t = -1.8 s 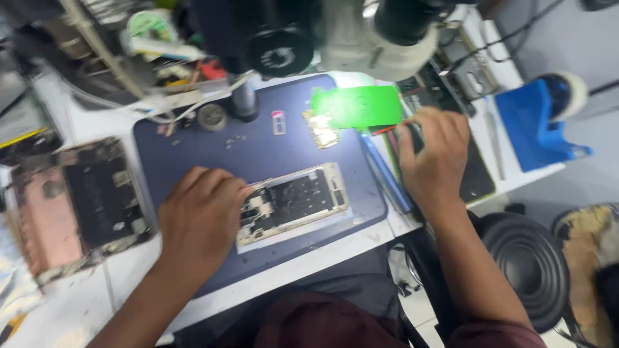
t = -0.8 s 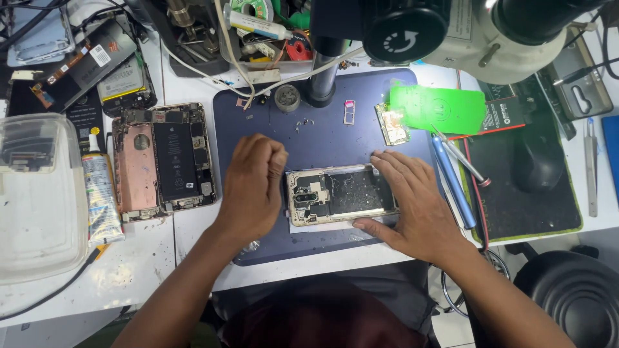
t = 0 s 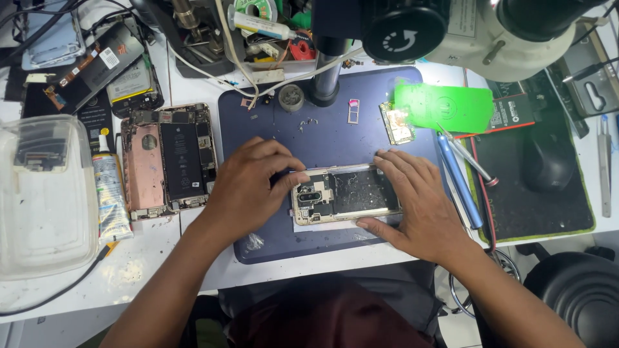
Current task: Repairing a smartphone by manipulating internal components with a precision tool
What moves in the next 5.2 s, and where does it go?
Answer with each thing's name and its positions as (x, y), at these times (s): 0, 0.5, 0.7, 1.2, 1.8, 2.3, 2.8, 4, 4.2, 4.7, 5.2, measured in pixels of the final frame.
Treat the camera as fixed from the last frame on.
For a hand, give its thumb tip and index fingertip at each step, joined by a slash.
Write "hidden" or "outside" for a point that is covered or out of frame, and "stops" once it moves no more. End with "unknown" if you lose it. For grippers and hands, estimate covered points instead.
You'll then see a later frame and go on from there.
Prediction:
left hand: (305, 174)/(301, 171) (308, 168)/(293, 175) (304, 166)/(289, 179) (273, 155)/(271, 174) (292, 219)/(294, 211) (299, 220)/(299, 216) (299, 221)/(296, 215) (296, 225)/(296, 223) (296, 228)/(291, 237) (305, 236)/(304, 224) (295, 217)/(295, 212)

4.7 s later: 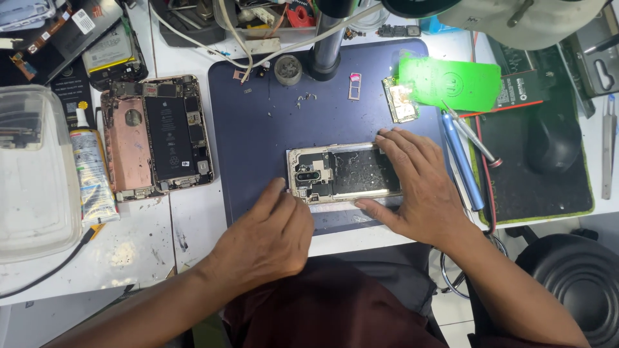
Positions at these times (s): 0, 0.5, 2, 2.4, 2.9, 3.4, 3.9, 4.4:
blue-handled precision knife: (461, 160) (461, 160) (495, 178) (457, 143) (467, 100) (425, 143) (386, 187) (367, 200)
silver screwdriver with red cap: (473, 137) (473, 137) (473, 137) (462, 115) (448, 87) (453, 89) stops
left hand: (304, 217)/(302, 205) (294, 198)/(293, 193) (313, 205)/(302, 156) (327, 206)/(317, 159) (326, 207)/(315, 158) (314, 215)/(307, 160) (308, 213)/(306, 158) (309, 210)/(308, 158)
right hand: (357, 203)/(375, 139) (356, 203)/(376, 138) (495, 189)/(492, 179) (430, 156)/(440, 108) (454, 102)/(466, 120) (418, 155)/(431, 165) (379, 198)/(398, 202) (349, 210)/(332, 181)

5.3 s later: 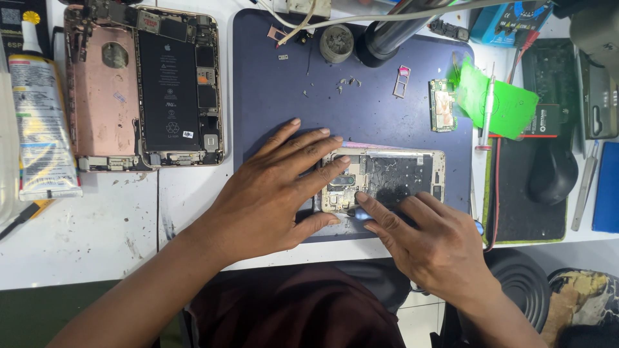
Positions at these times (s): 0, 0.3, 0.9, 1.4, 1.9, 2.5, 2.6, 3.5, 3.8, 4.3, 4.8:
blue-handled precision knife: (387, 217) (387, 218) (386, 218) (414, 213) (457, 216) (457, 199) (456, 199) (441, 261) (448, 240) (449, 175) (446, 174)
left hand: (339, 220)/(347, 161) (338, 221)/(347, 161) (339, 219)/(347, 162) (355, 209)/(355, 213) (354, 216)/(356, 166) (350, 214)/(354, 165) (350, 215)/(351, 166) (339, 160)/(348, 149) (374, 225)/(360, 142) (369, 226)/(347, 146) (369, 226)/(348, 147)
right hand: (369, 225)/(360, 192) (368, 227)/(360, 195) (365, 227)/(358, 193) (399, 222)/(395, 188) (428, 218)/(406, 197) (442, 200)/(400, 191) (447, 198)/(422, 174) (397, 264)/(418, 199) (426, 241)/(414, 214) (387, 177)/(389, 149) (385, 179)/(384, 154)

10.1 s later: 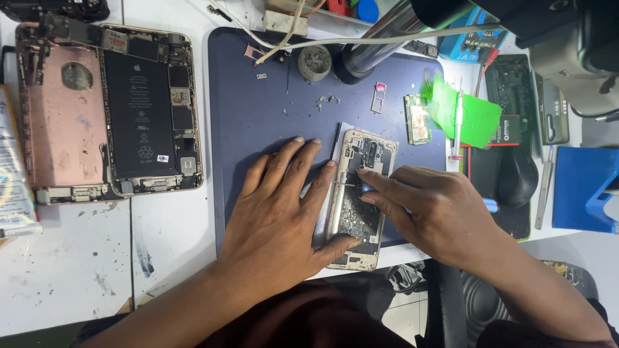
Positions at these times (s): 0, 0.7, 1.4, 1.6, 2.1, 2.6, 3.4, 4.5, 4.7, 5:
blue-handled precision knife: (422, 196) (421, 195) (411, 197) (410, 197) (413, 204) (420, 197) (417, 199) (412, 220) (403, 223) (348, 295)
left hand: (356, 240)/(332, 163) (356, 242)/(332, 164) (355, 242)/(330, 164) (356, 243)/(338, 161) (354, 242)/(338, 163) (356, 242)/(339, 162) (355, 241)/(339, 162) (344, 210)/(338, 208) (361, 230)/(359, 203) (358, 237)/(385, 237)
right hand: (370, 202)/(363, 173) (371, 200)/(361, 172) (374, 199)/(360, 172) (374, 196)/(361, 173) (376, 202)/(364, 176) (366, 200)/(363, 173) (371, 206)/(358, 176) (378, 220)/(371, 193) (385, 232)/(375, 179) (359, 298)/(385, 194)

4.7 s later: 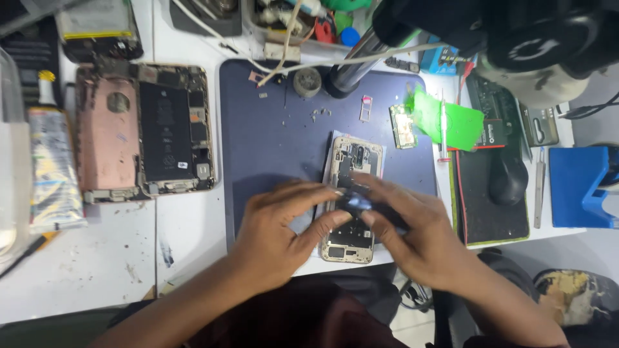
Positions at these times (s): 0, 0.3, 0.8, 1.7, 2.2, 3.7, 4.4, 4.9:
blue-handled precision knife: (382, 210) (332, 266) (297, 240) (275, 257) (242, 260) (337, 226) (391, 156) (391, 161)
left hand: (345, 215)/(342, 193) (335, 213)/(362, 217) (341, 226)/(330, 242) (342, 234)/(316, 253) (319, 237)/(305, 238) (362, 238)/(361, 196) (383, 254)/(331, 171) (382, 260)/(321, 185)
right hand: (367, 218)/(357, 174) (342, 268)/(360, 182) (370, 239)/(357, 210) (357, 232)/(358, 223) (405, 161)/(398, 169) (392, 217)/(375, 200) (364, 173)/(389, 145) (366, 185)/(379, 144)

